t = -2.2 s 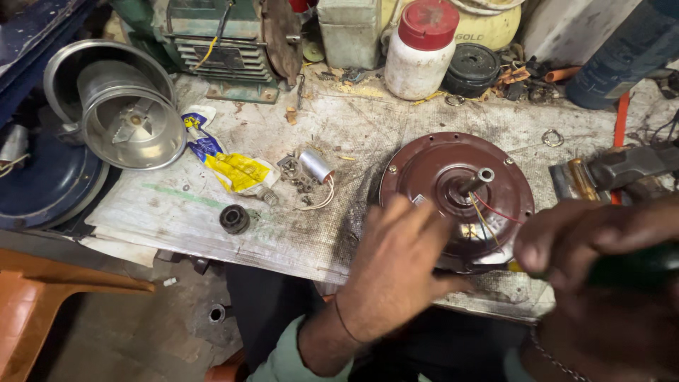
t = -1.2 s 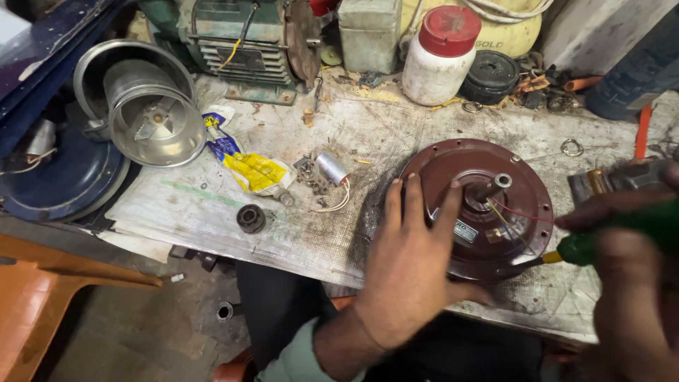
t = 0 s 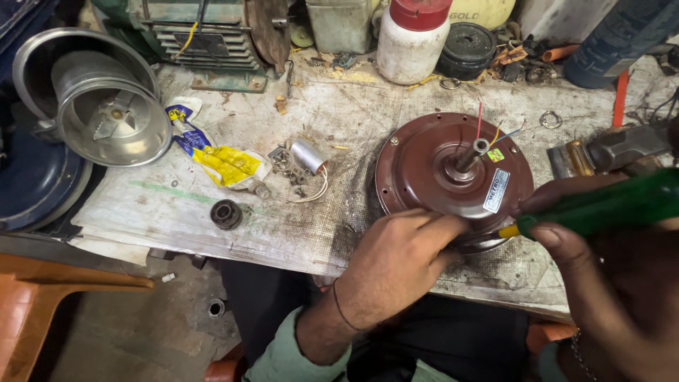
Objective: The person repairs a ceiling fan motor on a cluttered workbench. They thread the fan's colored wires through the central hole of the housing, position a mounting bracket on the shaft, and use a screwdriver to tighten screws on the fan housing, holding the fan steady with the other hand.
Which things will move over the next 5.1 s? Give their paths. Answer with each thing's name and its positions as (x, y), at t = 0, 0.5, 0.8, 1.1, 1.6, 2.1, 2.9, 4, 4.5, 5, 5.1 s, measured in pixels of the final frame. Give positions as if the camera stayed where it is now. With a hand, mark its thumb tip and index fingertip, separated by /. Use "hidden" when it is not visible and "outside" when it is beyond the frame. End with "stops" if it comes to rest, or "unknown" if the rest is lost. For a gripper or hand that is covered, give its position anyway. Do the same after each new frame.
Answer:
green-handled screwdriver: (578, 215) (547, 224) (604, 240) (601, 229) (572, 241) (565, 219) (577, 217) (579, 212) (573, 213) (576, 210) (577, 205)
left hand: (456, 259)/(459, 230) (455, 255)/(457, 235) (470, 267)/(450, 196) (471, 271)/(445, 163) (476, 265)/(443, 160) (466, 273)/(430, 167) (422, 266)/(396, 167) (417, 261)/(380, 153) (415, 260)/(380, 153) (397, 248)/(379, 162) (388, 242)/(379, 169)
right hand: (548, 232)/(550, 203) (571, 243)/(575, 200) (654, 212)/(583, 229) (672, 219)/(594, 239) (588, 222)/(584, 236) (554, 217)/(554, 187) (561, 217)/(570, 186) (572, 215)/(579, 185) (565, 220)/(568, 195) (571, 215)/(573, 193) (578, 209)/(582, 185)

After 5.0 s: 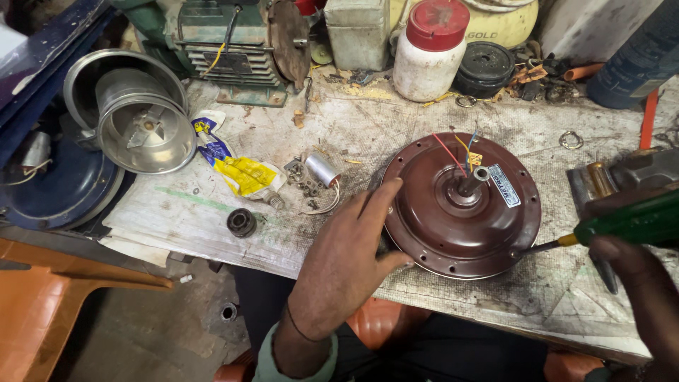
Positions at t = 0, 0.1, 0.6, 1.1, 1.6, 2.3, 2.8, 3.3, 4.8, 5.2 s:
round maroon ceiling fan motor: (460, 205) (460, 205) (459, 205) (459, 203) (458, 204) (459, 202) (459, 202) (458, 199) (447, 200) (448, 203)
green-handled screwdriver: (603, 232) (604, 227) (608, 214) (600, 222) (609, 219) (575, 240) (560, 253) (538, 270) (521, 242) (564, 226)
left hand: (410, 263)/(394, 177) (401, 256)/(394, 183) (407, 257)/(407, 216) (457, 285)/(446, 246) (446, 276)/(445, 246) (456, 276)/(462, 247) (461, 277)/(458, 246) (463, 277)/(462, 248) (472, 191)/(440, 135) (474, 197)/(420, 148)
right hand: (597, 237)/(599, 214) (604, 231)/(609, 206) (615, 217)/(622, 185) (604, 222)/(610, 191) (613, 222)/(616, 194) (551, 254)/(557, 223) (550, 270)/(627, 187) (536, 259)/(530, 229) (491, 258)/(534, 199) (520, 247)/(590, 175)

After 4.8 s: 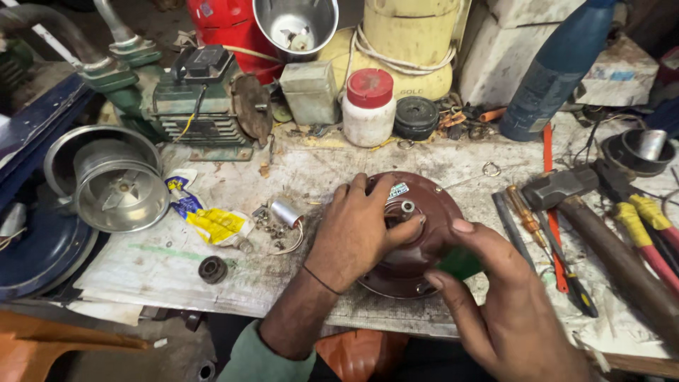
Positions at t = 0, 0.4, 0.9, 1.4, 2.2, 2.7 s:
green-handled screwdriver: (456, 263) (487, 246) (501, 243) (513, 259) (509, 250) (507, 250)
left hand: (421, 223)/(389, 177) (423, 228)/(373, 189) (409, 229)/(399, 180) (410, 220)/(418, 201) (409, 220)/(428, 177) (430, 222)/(422, 185)
right hand: (438, 281)/(457, 226) (460, 268)/(495, 202) (480, 264)/(511, 195) (499, 273)/(528, 209) (494, 263)/(522, 198) (490, 265)/(518, 197)

